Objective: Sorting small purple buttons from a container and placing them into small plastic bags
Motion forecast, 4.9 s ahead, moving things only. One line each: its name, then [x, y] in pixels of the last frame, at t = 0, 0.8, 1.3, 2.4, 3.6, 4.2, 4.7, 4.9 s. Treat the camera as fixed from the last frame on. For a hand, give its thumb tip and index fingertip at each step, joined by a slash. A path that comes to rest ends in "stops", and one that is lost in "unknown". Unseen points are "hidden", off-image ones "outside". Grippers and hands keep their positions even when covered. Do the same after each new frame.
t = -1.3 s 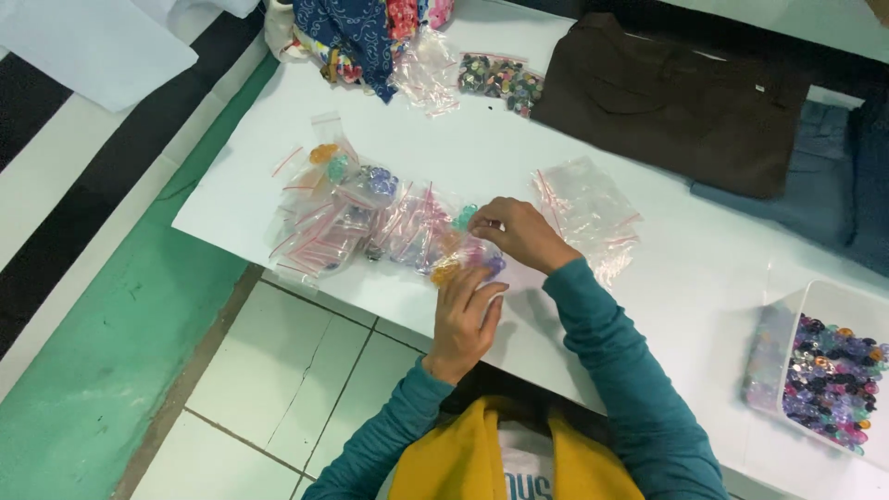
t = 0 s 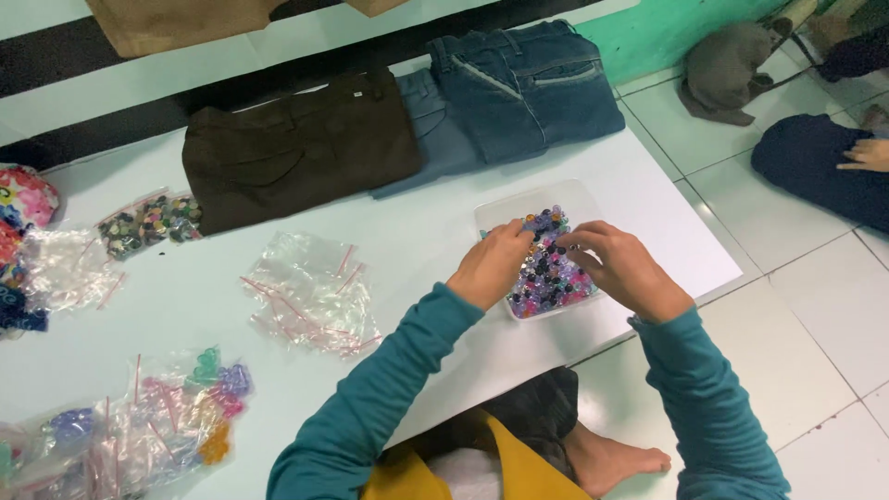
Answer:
left hand: [517, 253]/[524, 247] [528, 247]/[529, 252] [528, 246]/[530, 248] [402, 292]/[401, 287] [510, 240]/[512, 247] [407, 319]/[401, 310] [407, 316]/[401, 305] [422, 296]/[419, 285]
right hand: [569, 255]/[555, 242] [576, 260]/[562, 259] [566, 260]/[561, 261] [422, 285]/[406, 266] [531, 254]/[535, 249] [424, 315]/[419, 305] [425, 312]/[419, 304] [463, 292]/[455, 285]

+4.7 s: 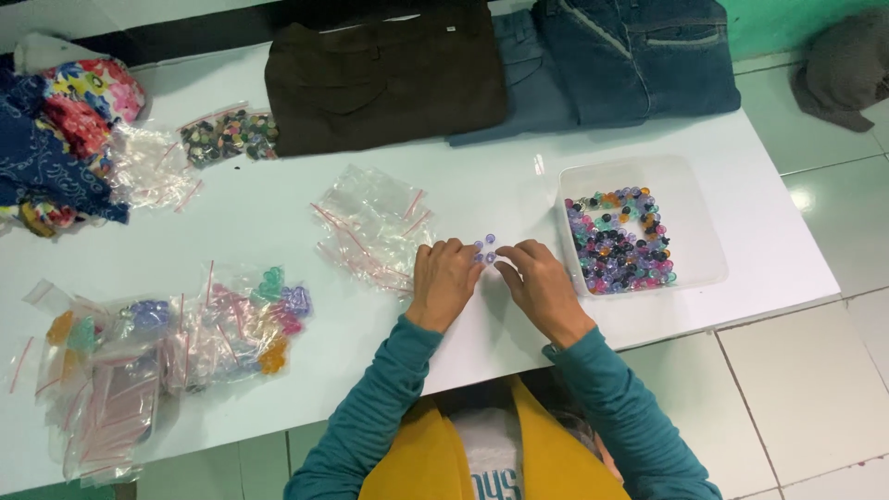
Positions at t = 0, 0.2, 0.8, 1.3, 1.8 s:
left hand: [481, 266]/[476, 253] [506, 247]/[504, 235] [583, 220]/[584, 224] [580, 212]/[582, 216] [582, 207]/[583, 214]
right hand: [502, 265]/[498, 255] [553, 250]/[546, 241] [623, 221]/[616, 218] [621, 225]/[617, 221] [619, 240]/[622, 238]

